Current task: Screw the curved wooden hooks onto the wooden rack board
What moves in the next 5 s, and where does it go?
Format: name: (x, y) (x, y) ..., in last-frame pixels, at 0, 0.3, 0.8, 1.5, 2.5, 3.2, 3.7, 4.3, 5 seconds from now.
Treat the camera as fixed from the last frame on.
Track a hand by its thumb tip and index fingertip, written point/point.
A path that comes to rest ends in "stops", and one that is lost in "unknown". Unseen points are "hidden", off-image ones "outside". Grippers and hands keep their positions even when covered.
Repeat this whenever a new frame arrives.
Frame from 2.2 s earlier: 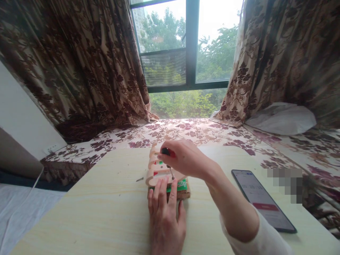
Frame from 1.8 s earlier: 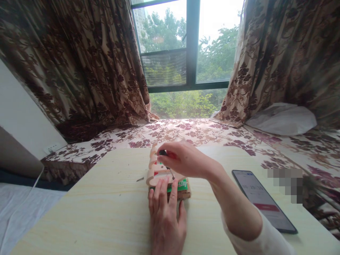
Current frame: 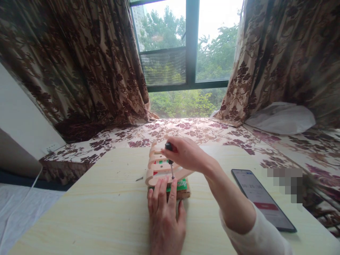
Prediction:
right hand: (164, 151)/(171, 153) (161, 155)/(170, 159) (163, 152)/(165, 154) (162, 152)/(173, 158) (160, 150)/(165, 154) (158, 153)/(163, 154) (163, 150)/(167, 154) (161, 152)/(161, 153) (163, 155)/(163, 156)

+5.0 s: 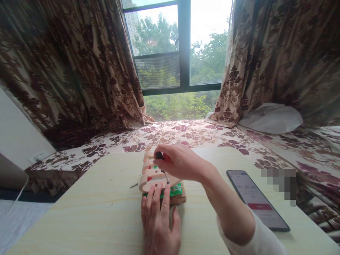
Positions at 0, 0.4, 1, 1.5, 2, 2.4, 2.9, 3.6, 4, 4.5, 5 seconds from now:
red and black screwdriver: (161, 160) (164, 168) (157, 159) (161, 168) (163, 166) (163, 166) (165, 164) (161, 167) (163, 165) stops
right hand: (157, 161)/(157, 162) (157, 159)/(159, 163) (149, 161)/(155, 162) (152, 156)/(157, 162) (154, 157)/(155, 158) (154, 152)/(158, 159) (158, 149)/(164, 156) (152, 153)/(154, 159) (153, 153)/(161, 159) (154, 151)/(162, 158) (153, 153)/(158, 158)

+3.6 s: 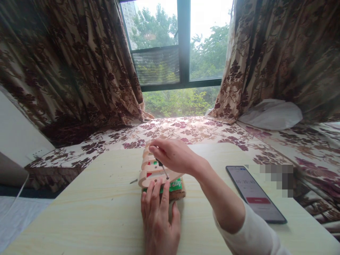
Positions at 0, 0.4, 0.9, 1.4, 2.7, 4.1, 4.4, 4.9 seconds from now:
right hand: (151, 148)/(152, 154) (152, 148)/(160, 154) (153, 146)/(161, 154) (152, 148)/(157, 153) (149, 148)/(157, 154) (154, 152)/(157, 155) (151, 153)/(151, 157) (155, 155)/(157, 157)

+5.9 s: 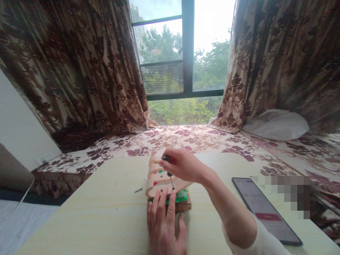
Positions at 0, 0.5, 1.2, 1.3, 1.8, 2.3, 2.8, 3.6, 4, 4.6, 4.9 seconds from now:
right hand: (162, 162)/(169, 166) (158, 160)/(167, 166) (160, 158)/(169, 167) (161, 157)/(173, 166) (162, 157)/(170, 162) (163, 156)/(173, 164) (163, 157)/(170, 161) (165, 155)/(171, 163) (163, 155)/(170, 162) (165, 155)/(169, 161) (166, 161)/(171, 166)

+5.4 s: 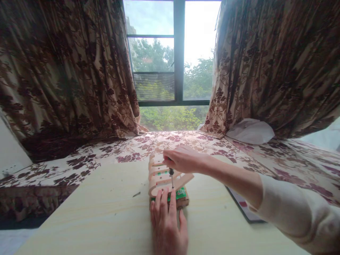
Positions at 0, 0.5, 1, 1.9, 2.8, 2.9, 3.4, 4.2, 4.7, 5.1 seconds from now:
right hand: (165, 161)/(168, 162) (170, 161)/(171, 164) (167, 158)/(170, 162) (170, 163)/(170, 166) (170, 164)/(172, 167) (171, 164)/(172, 168) (172, 166)/(172, 169) (168, 164)/(173, 165) stops

